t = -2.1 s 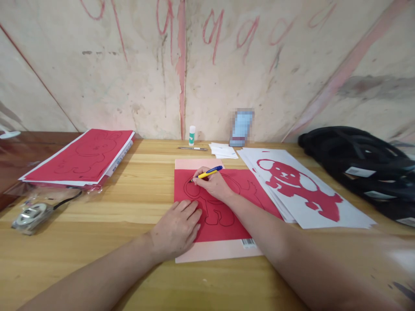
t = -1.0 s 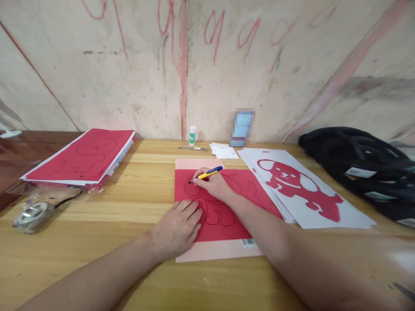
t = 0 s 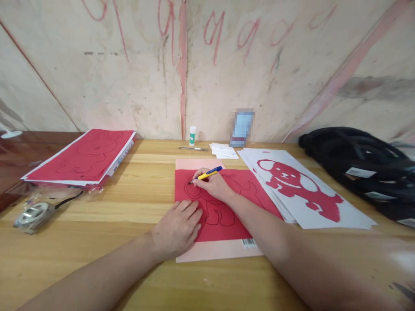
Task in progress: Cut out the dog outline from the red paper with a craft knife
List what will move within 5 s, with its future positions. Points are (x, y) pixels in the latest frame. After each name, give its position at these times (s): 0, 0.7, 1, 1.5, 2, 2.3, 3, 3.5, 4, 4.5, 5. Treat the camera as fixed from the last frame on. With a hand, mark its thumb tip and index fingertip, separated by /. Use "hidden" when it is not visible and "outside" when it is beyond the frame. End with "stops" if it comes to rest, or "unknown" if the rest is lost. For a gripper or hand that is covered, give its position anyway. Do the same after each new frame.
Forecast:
yellow and blue craft knife: (206, 175) (206, 175) (206, 175) (206, 176) (206, 176) (206, 176) (205, 176) (206, 176) (218, 168) (213, 171) (206, 178)
right hand: (193, 181)/(195, 180) (193, 182)/(195, 180) (193, 182)/(195, 181) (192, 183)/(194, 182) (192, 183)/(194, 182) (192, 183)/(194, 182) (193, 184)/(194, 183) (194, 182)/(196, 181) (204, 172)/(205, 169) (200, 176)/(202, 174) (192, 183)/(195, 184)

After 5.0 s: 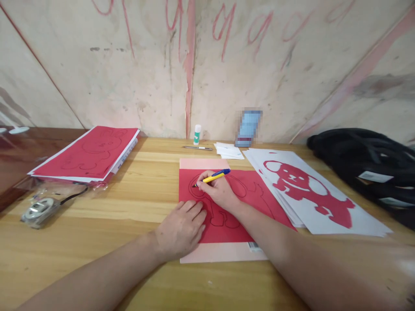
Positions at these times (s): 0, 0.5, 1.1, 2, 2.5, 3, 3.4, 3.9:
left hand: (204, 224)/(208, 214) (204, 225)/(207, 213) (204, 224)/(207, 214) (190, 207)/(194, 206) stops

